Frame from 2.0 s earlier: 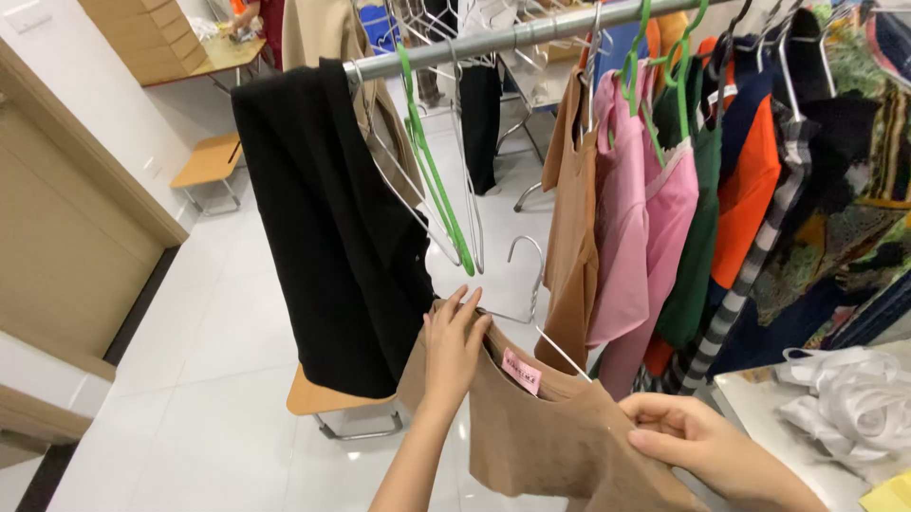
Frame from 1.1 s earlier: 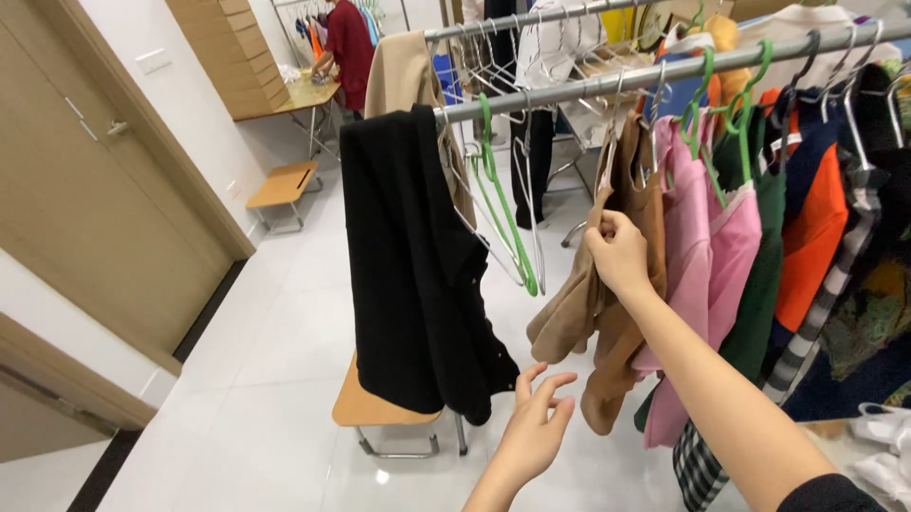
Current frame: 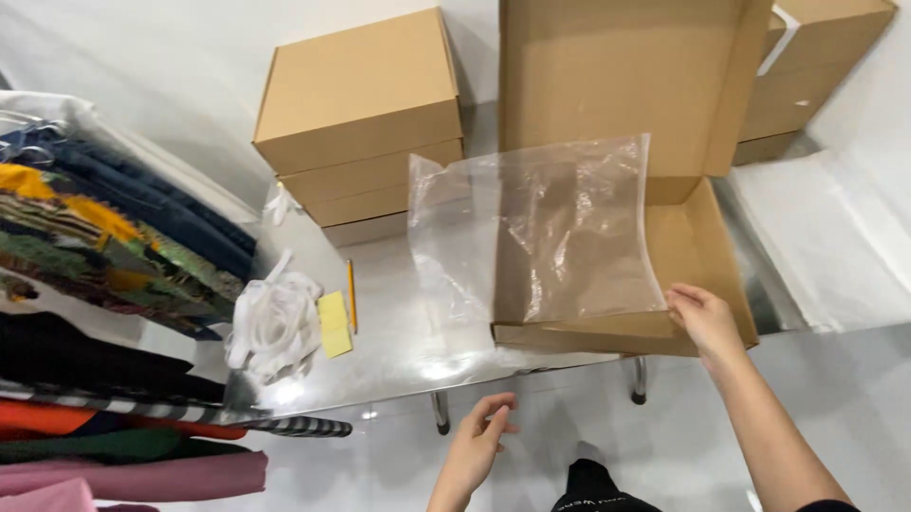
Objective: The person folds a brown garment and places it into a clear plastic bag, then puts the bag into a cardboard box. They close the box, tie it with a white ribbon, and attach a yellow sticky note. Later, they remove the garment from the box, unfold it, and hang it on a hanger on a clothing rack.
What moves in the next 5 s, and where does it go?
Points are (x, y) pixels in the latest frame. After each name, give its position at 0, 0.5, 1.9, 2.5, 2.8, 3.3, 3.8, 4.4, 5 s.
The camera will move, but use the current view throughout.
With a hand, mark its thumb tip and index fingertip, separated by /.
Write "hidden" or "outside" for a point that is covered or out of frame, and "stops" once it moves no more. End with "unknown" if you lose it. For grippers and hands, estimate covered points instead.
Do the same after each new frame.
clear plastic bag: (534, 235) (531, 240) (623, 259) (626, 263) (628, 304) (617, 303) (621, 296) (594, 268) (536, 262)
left hand: (502, 410)/(518, 404) (645, 350)/(655, 350) (447, 345)/(457, 333) (467, 299)/(474, 314) (465, 344)/(471, 358) (460, 290)/(466, 299) (457, 265)/(466, 271) (429, 255)/(426, 251) (447, 226)/(451, 237)
right hand: (669, 296)/(668, 286) (626, 282)/(626, 290) (759, 315)/(749, 313) (774, 278)/(772, 280) (764, 311)/(765, 290) (742, 258)/(732, 261) (735, 221)/(734, 234) (623, 151)/(620, 157) (624, 246)/(623, 250)

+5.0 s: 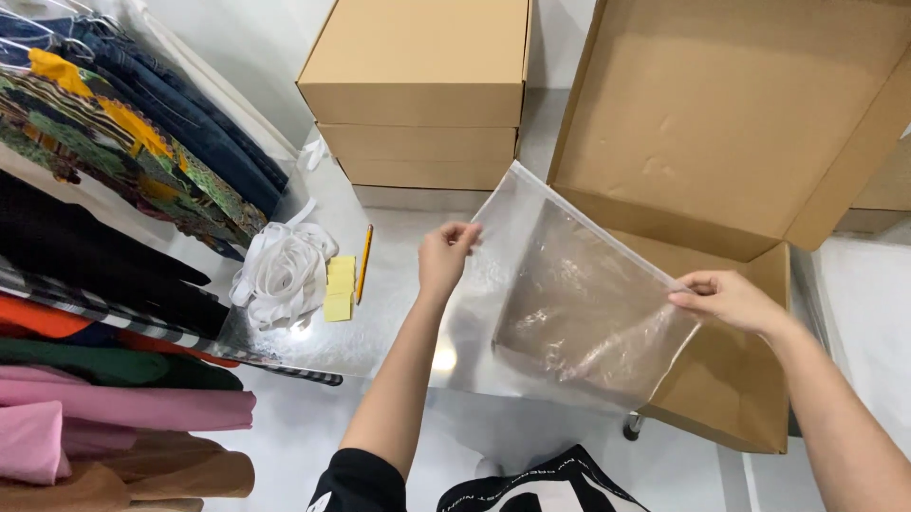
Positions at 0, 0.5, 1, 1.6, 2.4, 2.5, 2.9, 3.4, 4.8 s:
clear plastic bag: (562, 296) (573, 331) (568, 342) (638, 355) (570, 331) (573, 327) (567, 316) (602, 330) outside
left hand: (478, 225)/(480, 237) (477, 305)/(472, 313) (476, 300)/(480, 298) (478, 250)/(496, 258) (484, 250)/(489, 255) (487, 249)/(489, 253) (477, 274)/(462, 259) (491, 288)/(503, 291) (803, 290)/(789, 279)
right hand: (669, 298)/(665, 301) (704, 343)/(690, 362) (656, 431)/(657, 420) (880, 412)/(852, 403) (693, 313)/(692, 315) (687, 305)/(691, 309) (670, 309)/(676, 309) (705, 368)/(692, 356) outside

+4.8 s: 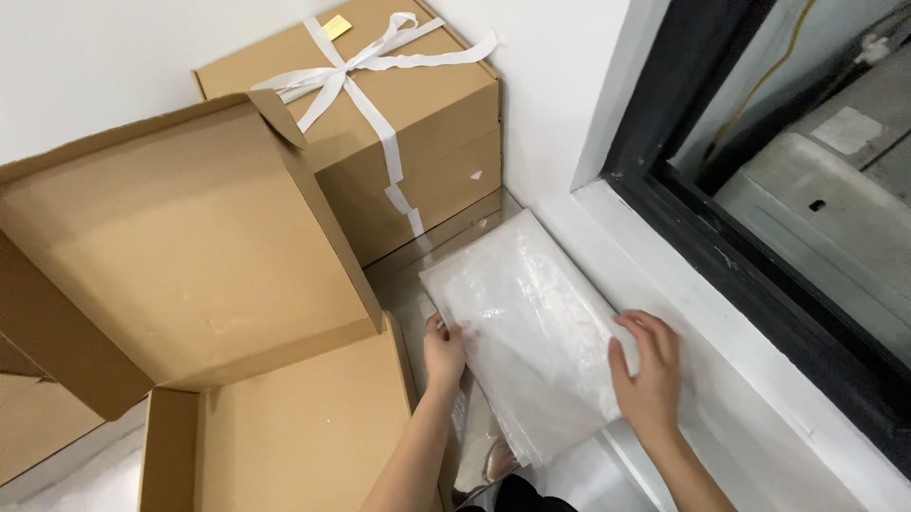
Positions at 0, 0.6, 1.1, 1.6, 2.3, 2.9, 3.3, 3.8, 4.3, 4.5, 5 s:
clear plastic bag: (530, 330) (536, 328) (530, 324) (537, 325) (535, 333) (505, 370) stops
plain cardboard box with hinged lid: (235, 363) (235, 363) (235, 363) (235, 363) (235, 363) (282, 388) (285, 378) (301, 347) (325, 410) (316, 410) (318, 418)
left hand: (452, 326)/(445, 315) (535, 299)/(542, 266) (505, 301)/(494, 274) (509, 302)/(496, 276) (506, 340)/(492, 312) outside outside (239, 504)/(217, 476) outside outside outside/(215, 494)
right hand: (616, 340)/(616, 319) (538, 314)/(536, 283) (523, 322)/(528, 283) (512, 391)/(545, 311) (544, 452)/(563, 360) (324, 320)/(320, 303) (333, 311)/(358, 263) (379, 354)/(400, 298) (448, 451)/(475, 390) (509, 484)/(512, 427) (453, 418)/(462, 401)

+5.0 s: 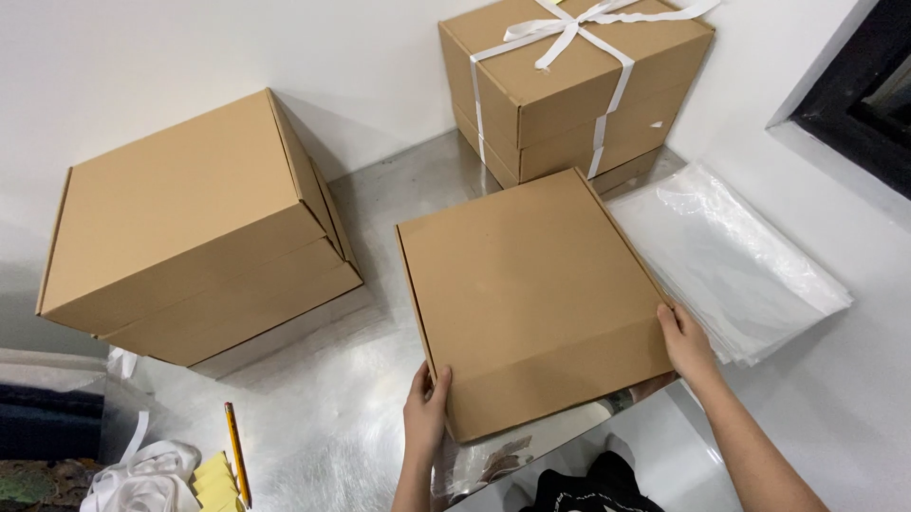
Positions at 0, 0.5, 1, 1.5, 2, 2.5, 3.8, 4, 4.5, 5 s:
plain cardboard box with hinged lid: (534, 299) (537, 290) (531, 260) (538, 258) (525, 251) (551, 294) (159, 203) (155, 199) (165, 169) (139, 192)
left hand: (445, 370)/(432, 360) (347, 369)/(388, 345) (325, 341)/(337, 300) (325, 340)/(342, 300) (331, 306)/(317, 273) (355, 307)/(369, 273) (212, 310)/(126, 297) (247, 283)/(170, 259) (270, 257)/(193, 248) (453, 201)/(451, 209)
right hand: (661, 305)/(654, 303) (733, 286)/(678, 289) (788, 257)/(713, 269) (808, 253)/(731, 212) (705, 229)/(715, 197) (740, 226)/(689, 206) (301, 223)/(312, 167) (352, 235)/(357, 188) (455, 226)/(447, 215) (630, 199)/(625, 187)

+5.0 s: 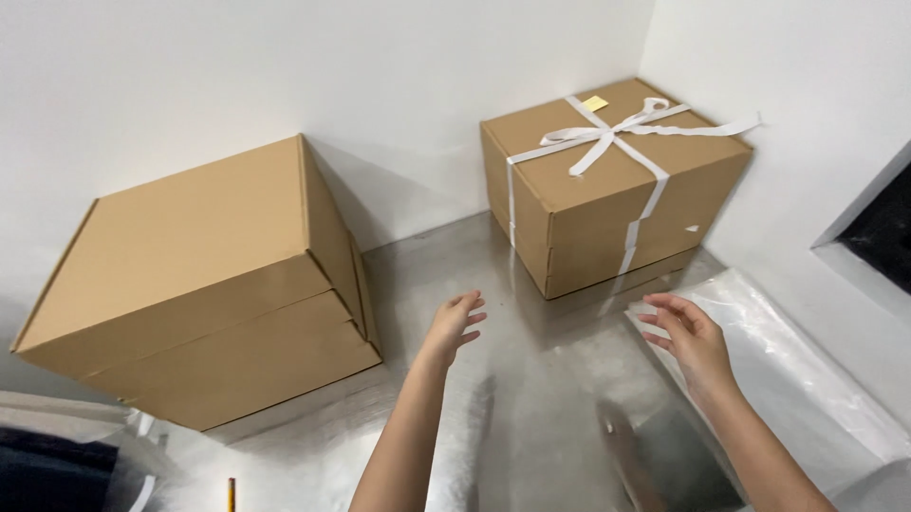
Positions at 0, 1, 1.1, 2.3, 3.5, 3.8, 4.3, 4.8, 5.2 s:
cardboard box tied with white ribbon: (612, 149) (623, 144) (626, 145) (502, 403) (500, 451) (492, 459) stops
yellow sticky note: (595, 104) (595, 104) (595, 104) (595, 104) (488, 351) (508, 375) (527, 393) (542, 392) (552, 408)
left hand: (477, 293)/(474, 296) (554, 182)/(551, 201) (556, 183)/(555, 200) outside outside (488, 454)/(468, 421) (534, 420)/(528, 405) (548, 429)/(531, 410) (541, 430)/(522, 406)
right hand: (659, 311)/(653, 296) (722, 265)/(706, 260) (727, 262)/(710, 259) (578, 322)/(566, 333) (495, 357)/(500, 356) (520, 381)/(516, 377) (545, 400)/(538, 394) (552, 399)/(548, 402) (551, 416)/(552, 396)

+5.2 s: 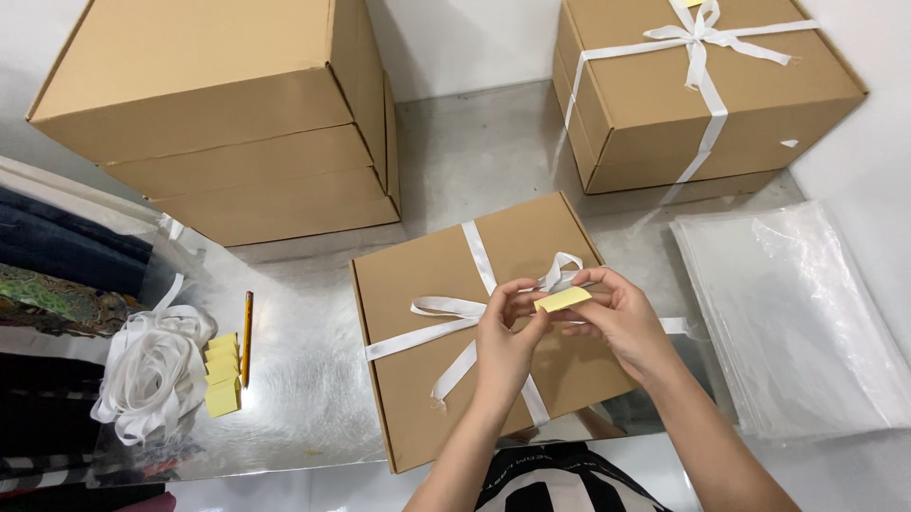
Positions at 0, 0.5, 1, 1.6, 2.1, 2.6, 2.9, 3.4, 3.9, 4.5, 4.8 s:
yellow sticky note: (562, 299) (565, 302) (559, 301) (538, 280) (548, 288) (535, 301) (483, 316) (329, 400) (265, 420) (227, 395) (227, 394)
left hand: (548, 311)/(535, 286) (561, 317)/(551, 293) (564, 318)/(543, 283) (543, 299)/(537, 297) (543, 301)/(541, 289) (536, 308)/(523, 289) (486, 326)/(479, 315) (334, 403)/(336, 397) (260, 426)/(265, 421) (224, 403)/(212, 416) (222, 404)/(208, 418)
right hand: (562, 301)/(569, 283) (568, 305)/(562, 289) (564, 310)/(556, 294) (566, 303)/(561, 282) (569, 291)/(572, 277) (549, 302)/(545, 289) (493, 322)/(489, 308) (340, 401)/(343, 400) (318, 428)/(314, 408) (352, 391)/(344, 384) (356, 390)/(348, 386)

